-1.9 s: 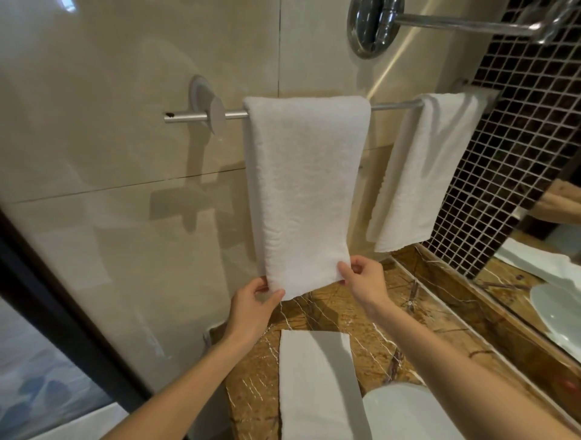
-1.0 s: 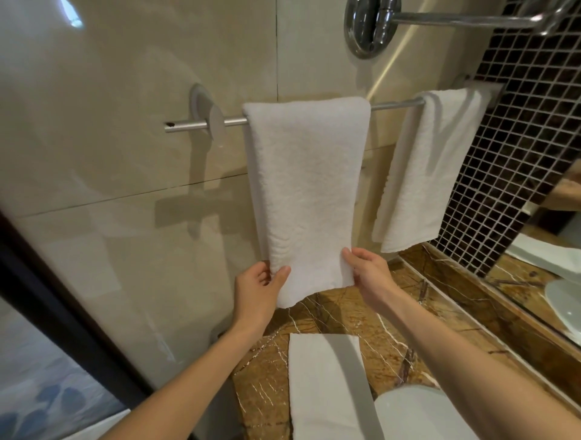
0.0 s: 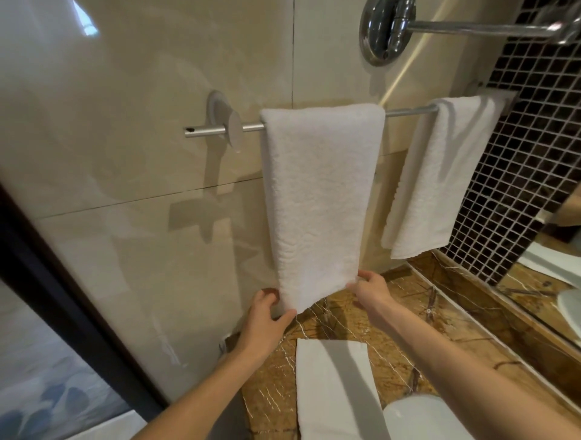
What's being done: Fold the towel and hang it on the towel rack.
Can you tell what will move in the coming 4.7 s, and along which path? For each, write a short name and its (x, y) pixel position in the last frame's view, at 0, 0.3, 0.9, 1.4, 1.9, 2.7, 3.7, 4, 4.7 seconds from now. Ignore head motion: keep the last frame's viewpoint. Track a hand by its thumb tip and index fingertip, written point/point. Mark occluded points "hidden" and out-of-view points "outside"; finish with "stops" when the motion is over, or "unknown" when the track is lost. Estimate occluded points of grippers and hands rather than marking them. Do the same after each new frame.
white hand towel: (321, 204) (322, 202) (311, 200) (308, 204) (307, 204) (308, 203) (312, 204) (313, 203) (323, 205)
left hand: (295, 310)/(289, 299) (294, 307)/(291, 298) (307, 295)/(298, 285) (285, 301)/(286, 309) (287, 302)/(288, 307) (290, 297)/(274, 291) (290, 310)/(294, 317) (293, 309)/(293, 321) (300, 306)/(297, 316)
right hand: (348, 287)/(356, 272) (347, 247)/(365, 212) (276, 104)/(292, 127) (283, 99)/(300, 124) (286, 102)/(288, 116) (288, 111)/(290, 113) (288, 112)/(285, 109) (288, 114)/(287, 117) (303, 116)/(295, 116)

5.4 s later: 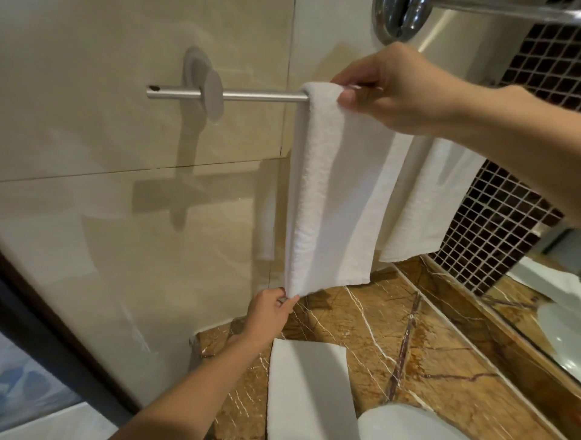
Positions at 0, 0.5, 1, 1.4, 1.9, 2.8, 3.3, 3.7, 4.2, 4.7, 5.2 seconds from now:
white hand towel: (341, 192) (365, 190) (369, 186) (372, 185) (367, 194) (385, 197) stops
white hand towel: (310, 401) (310, 401) (310, 401) (310, 401) (310, 401) (310, 401) (310, 401) (310, 401) outside outside outside
left hand: (297, 296)/(294, 303) (317, 290)/(317, 294) (322, 287)/(321, 290) (323, 284)/(321, 289) (317, 275)/(313, 270) (292, 400)/(294, 380) outside outside outside outside outside
right hand: (335, 91)/(329, 93) (373, 93)/(365, 94) (381, 95)/(368, 96) (383, 97)/(370, 95) (378, 114)/(375, 82) outside/(433, 362) outside outside outside outside outside

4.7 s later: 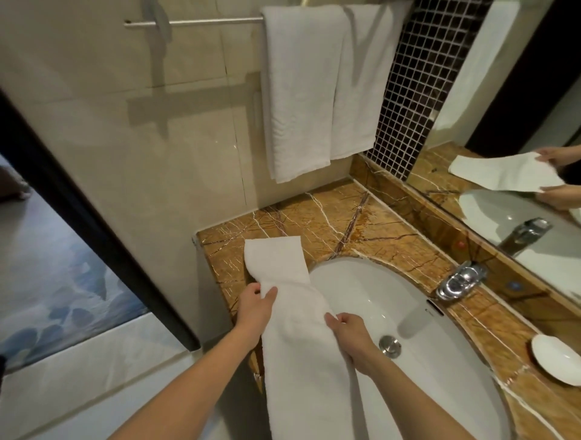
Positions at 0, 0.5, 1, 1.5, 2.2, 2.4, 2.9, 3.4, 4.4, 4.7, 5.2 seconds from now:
white hand towel: (299, 318) (311, 268) (310, 213) (317, 186) (307, 158) (304, 135) (298, 65) outside (245, 136) (241, 138) (269, 152)
left hand: (273, 287)/(270, 287) (278, 243)/(270, 225) (260, 158)/(251, 115) (215, 87)/(236, 60) outside outside outside outside outside outside (208, 6)/(205, 15)
right hand: (325, 316)/(332, 329) (336, 251)/(330, 256) (311, 153)/(298, 165) (326, 45)/(318, 78) outside outside outside outside outside outside/(243, 2) (244, 8)/(240, 5)

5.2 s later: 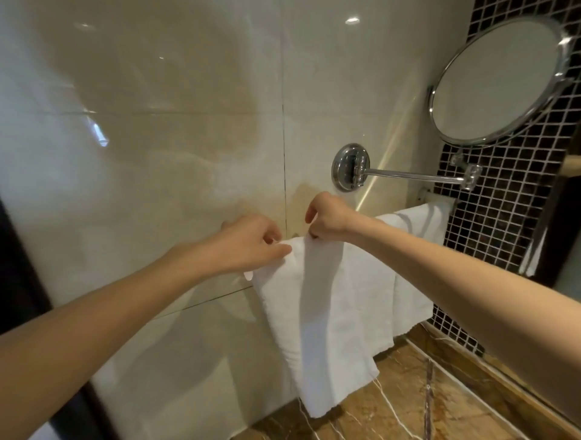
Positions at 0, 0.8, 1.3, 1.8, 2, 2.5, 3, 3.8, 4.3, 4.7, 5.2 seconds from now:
white hand towel: (313, 318) (308, 324) (306, 319) (314, 319) (302, 319) (305, 323) (303, 327) (299, 326) (301, 314) stops
left hand: (290, 246)/(283, 246) (283, 255)/(286, 239) (321, 247)/(313, 229) (329, 241)/(335, 222) (324, 246)/(327, 230) (327, 248)/(330, 230) (311, 244)/(311, 236) (274, 363)/(265, 357) (294, 403)/(289, 396) (290, 407)/(287, 410) (292, 412)/(288, 415)
right hand: (314, 230)/(308, 224) (301, 241)/(300, 243) (320, 247)/(325, 226) (346, 248)/(333, 227) (357, 241)/(345, 226) (341, 248)/(335, 229) (312, 253)/(299, 237) (275, 253)/(275, 244) (276, 250)/(273, 242) (274, 245)/(272, 238) (274, 244)/(275, 242)

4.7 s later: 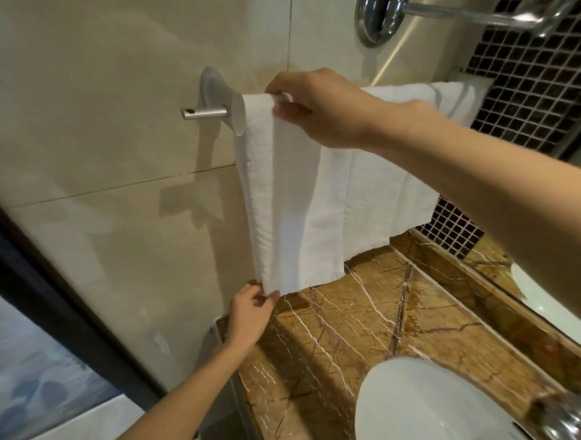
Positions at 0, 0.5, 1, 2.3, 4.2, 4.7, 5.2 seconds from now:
white hand towel: (296, 200) (295, 195) (291, 196) (290, 186) (286, 189) (277, 186) (297, 188)
left hand: (278, 293)/(276, 296) (281, 298)/(276, 300) (275, 294)/(262, 295) (290, 280)/(277, 278) (343, 268)/(341, 266) (334, 265)/(335, 265) (287, 313)/(260, 307)

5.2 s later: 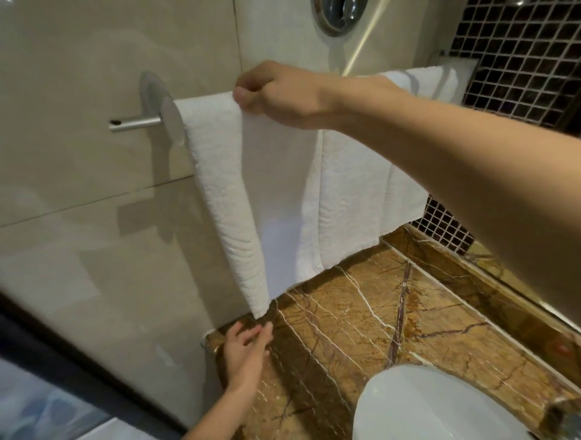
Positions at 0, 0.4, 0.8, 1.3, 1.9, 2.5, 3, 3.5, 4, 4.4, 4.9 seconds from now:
left hand: (272, 326)/(246, 321) (260, 312)/(257, 308) (255, 299)/(252, 302) (250, 294)/(250, 292) (251, 296)/(247, 291) (252, 296)/(248, 289) (257, 292)/(250, 282) (250, 267)/(247, 271) (250, 255)/(246, 259) (247, 240)/(231, 233) (124, 166)/(87, 134)
right hand: (237, 89)/(245, 108) (238, 92)/(251, 115) (201, 96)/(215, 110) (203, 96)/(217, 110) (204, 96)/(216, 110) (214, 92)/(248, 117) (210, 94)/(225, 105) (225, 93)/(251, 110) (227, 96)/(249, 109) (234, 83)/(245, 100) (316, 76)/(326, 100)

